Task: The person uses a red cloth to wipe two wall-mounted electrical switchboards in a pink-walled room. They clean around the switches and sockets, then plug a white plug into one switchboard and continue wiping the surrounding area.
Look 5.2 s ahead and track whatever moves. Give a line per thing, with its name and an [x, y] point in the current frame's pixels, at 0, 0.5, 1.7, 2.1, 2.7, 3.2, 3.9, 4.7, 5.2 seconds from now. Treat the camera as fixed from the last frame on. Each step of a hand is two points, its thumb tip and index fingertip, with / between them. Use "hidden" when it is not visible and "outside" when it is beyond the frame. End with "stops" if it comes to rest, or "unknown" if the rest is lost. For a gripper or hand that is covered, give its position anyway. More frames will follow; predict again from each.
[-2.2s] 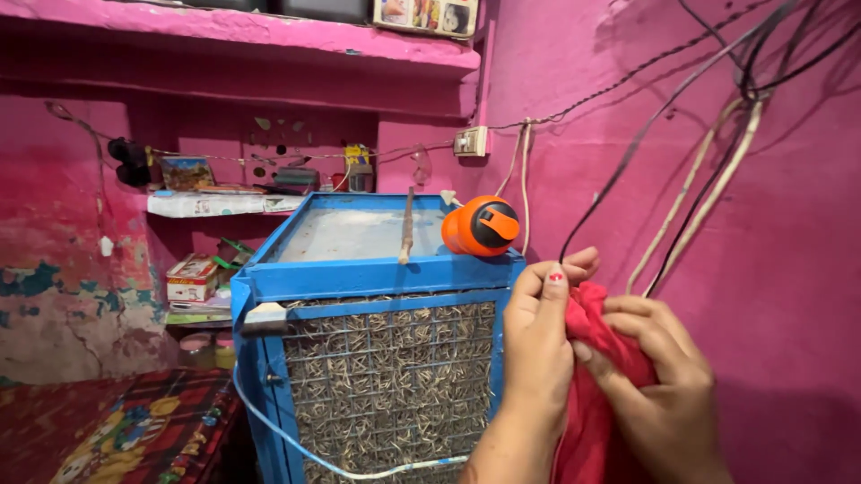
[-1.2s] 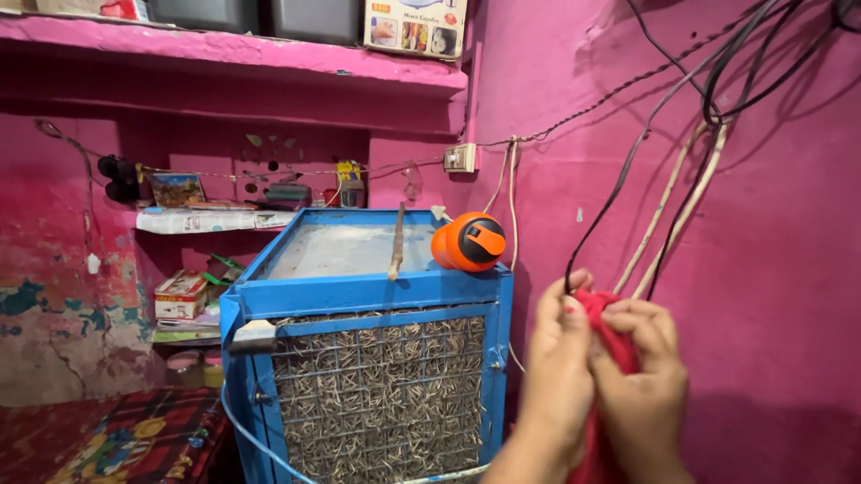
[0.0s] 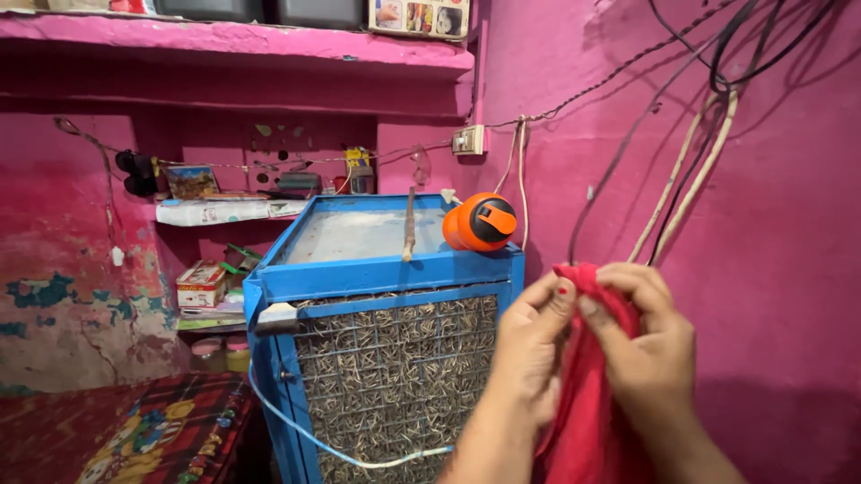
red cloth: [589, 383] [583, 383] [602, 372] [577, 382] [568, 392] [562, 367] [591, 337] [644, 259] [687, 262]
red plug with black cord: [574, 282] [569, 282] [588, 279] [568, 270] [548, 273] [560, 296] hidden hidden [603, 328]
left hand: [566, 284]/[575, 267] [555, 280]/[574, 271] [588, 283]/[582, 258] [572, 276]/[561, 249] [552, 279]/[542, 248] [560, 305]/[558, 270] [588, 312]/[602, 293] [573, 280]/[563, 248] [666, 152]/[668, 161]
right hand: [588, 297]/[600, 279] [578, 298]/[595, 285] [617, 319]/[641, 309] [587, 316]/[605, 301] [579, 333]/[570, 314] [576, 312]/[576, 285] [599, 274]/[596, 245] [675, 121]/[728, 118] [661, 116]/[710, 103]

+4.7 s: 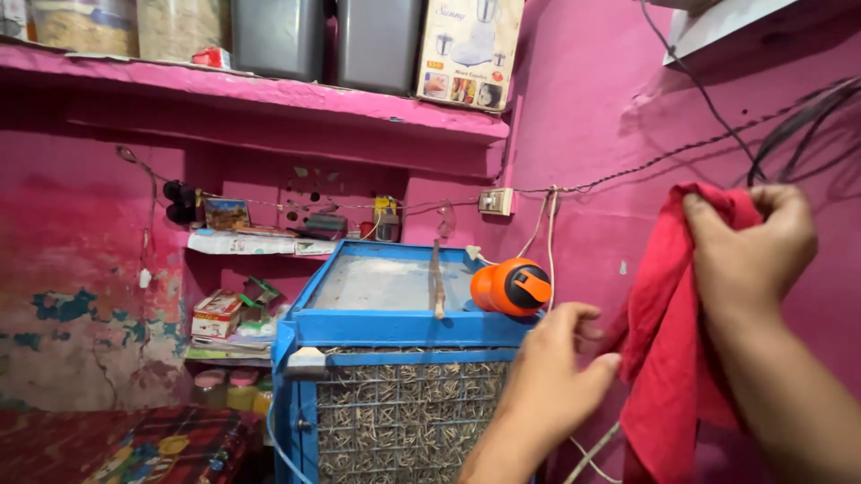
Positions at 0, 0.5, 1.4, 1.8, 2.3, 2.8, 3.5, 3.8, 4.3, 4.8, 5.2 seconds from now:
red cloth: [670, 329] [716, 338] [710, 350] [697, 334] [702, 326] [655, 345] [627, 433] [635, 412] [617, 395] [601, 366] [586, 347]
red plug with black cord: hidden [629, 398] hidden hidden hidden hidden hidden hidden hidden [583, 209] [564, 161]
left hand: [602, 348]/[590, 314] [691, 227]/[692, 235] [637, 199]/[646, 194] [637, 183]/[647, 181] [629, 213]/[635, 212] [603, 229]/[608, 222] [567, 248]/[571, 239] [548, 294]/[541, 285] [563, 283]/[550, 282] [585, 169]/[582, 170] [588, 159]/[572, 151]
right hand: [698, 198]/[750, 200] [686, 194]/[733, 187] [712, 170]/[708, 149] [742, 140]/[756, 128] [707, 190]/[689, 167] [650, 234]/[625, 207] [613, 301]/[603, 291] [592, 285]/[615, 296] [562, 293]/[577, 285] [576, 233]/[592, 199] [575, 184]/[586, 162]

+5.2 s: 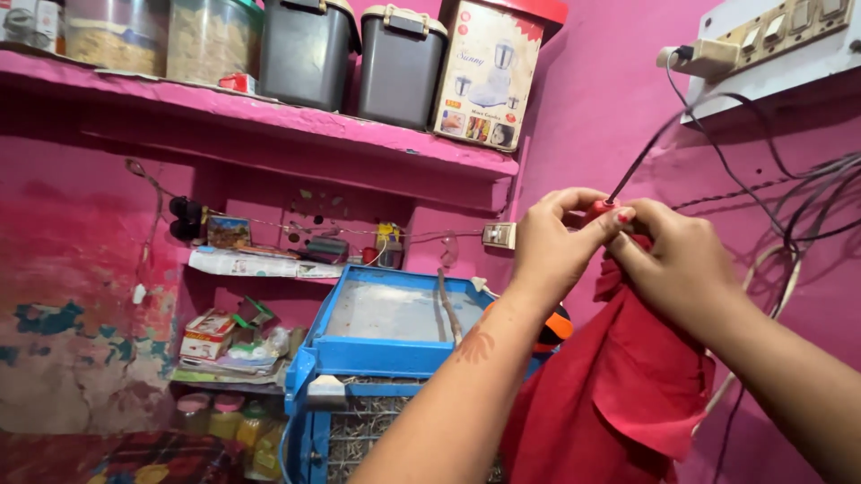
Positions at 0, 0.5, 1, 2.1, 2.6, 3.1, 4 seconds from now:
red cloth: [616, 383] [572, 378] [613, 333] [743, 237] outside outside outside
red plug with black cord: [600, 214] [542, 205] [567, 213] [659, 132] [659, 118] [689, 75] [705, 87]
left hand: [623, 215]/[607, 206] [558, 208]/[548, 196] [578, 220]/[573, 204] [654, 134]/[649, 126] [655, 119]/[654, 114] [701, 80]/[693, 72] [724, 91]/[722, 68]
right hand: [610, 236]/[618, 216] [544, 212]/[557, 193] [588, 210]/[592, 193] [707, 102]/[721, 84] [814, 77]/[822, 74] unknown

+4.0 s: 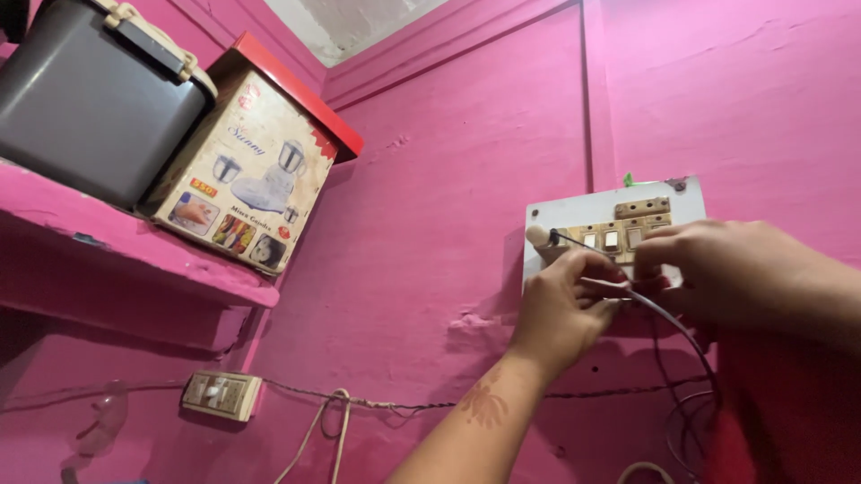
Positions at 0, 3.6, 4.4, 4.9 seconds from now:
red cloth: [787, 403] [730, 294] hidden hidden
red plug with black cord: [592, 285] [665, 183] hidden hidden
left hand: [617, 297]/[613, 269] [639, 193]/[648, 195] [645, 161]/[658, 160] unknown
right hand: [654, 291]/[649, 285] [677, 177]/[667, 169] unknown

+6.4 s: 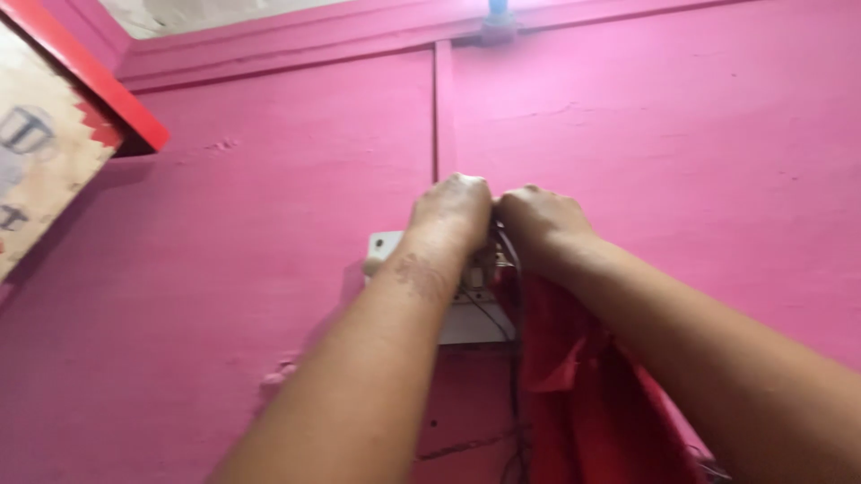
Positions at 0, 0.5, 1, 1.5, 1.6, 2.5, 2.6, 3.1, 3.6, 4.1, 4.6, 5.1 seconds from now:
red cloth: [592, 383] [609, 392] [609, 443] outside outside outside outside outside outside hidden hidden hidden
red plug with black cord: [495, 215] [510, 215] [503, 247] [462, 302] stops
left hand: [479, 224]/[481, 218] [484, 223]/[490, 218] [488, 242]/[489, 237] [501, 407]/[485, 348] [512, 451]/[478, 370] outside outside outside outside outside outside outside
right hand: [500, 232]/[495, 226] [521, 240]/[505, 227] [531, 250]/[526, 240] [608, 403]/[648, 400] [607, 454]/[677, 438] outside outside outside outside unknown

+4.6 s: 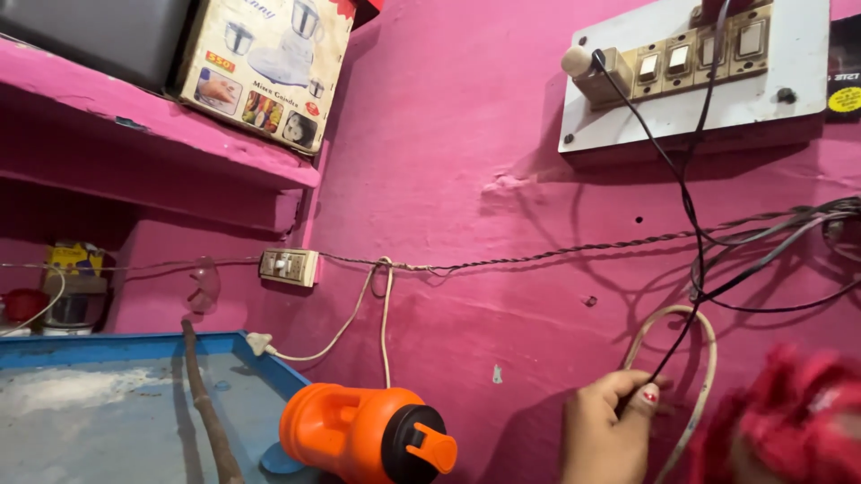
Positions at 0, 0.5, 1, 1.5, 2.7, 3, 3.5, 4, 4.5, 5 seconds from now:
red cloth: hidden hidden [771, 333] [724, 378] [703, 428] [681, 387] [675, 412] [592, 475] [469, 433] outside
left hand: [649, 390]/[659, 383] [678, 407]/[650, 383] [754, 285]/[775, 236] [772, 273]/[789, 270] [745, 286]/[746, 263] [660, 307]/[641, 289] [608, 398]/[608, 395] [554, 475]/[549, 479] [451, 447]/[444, 385] outside

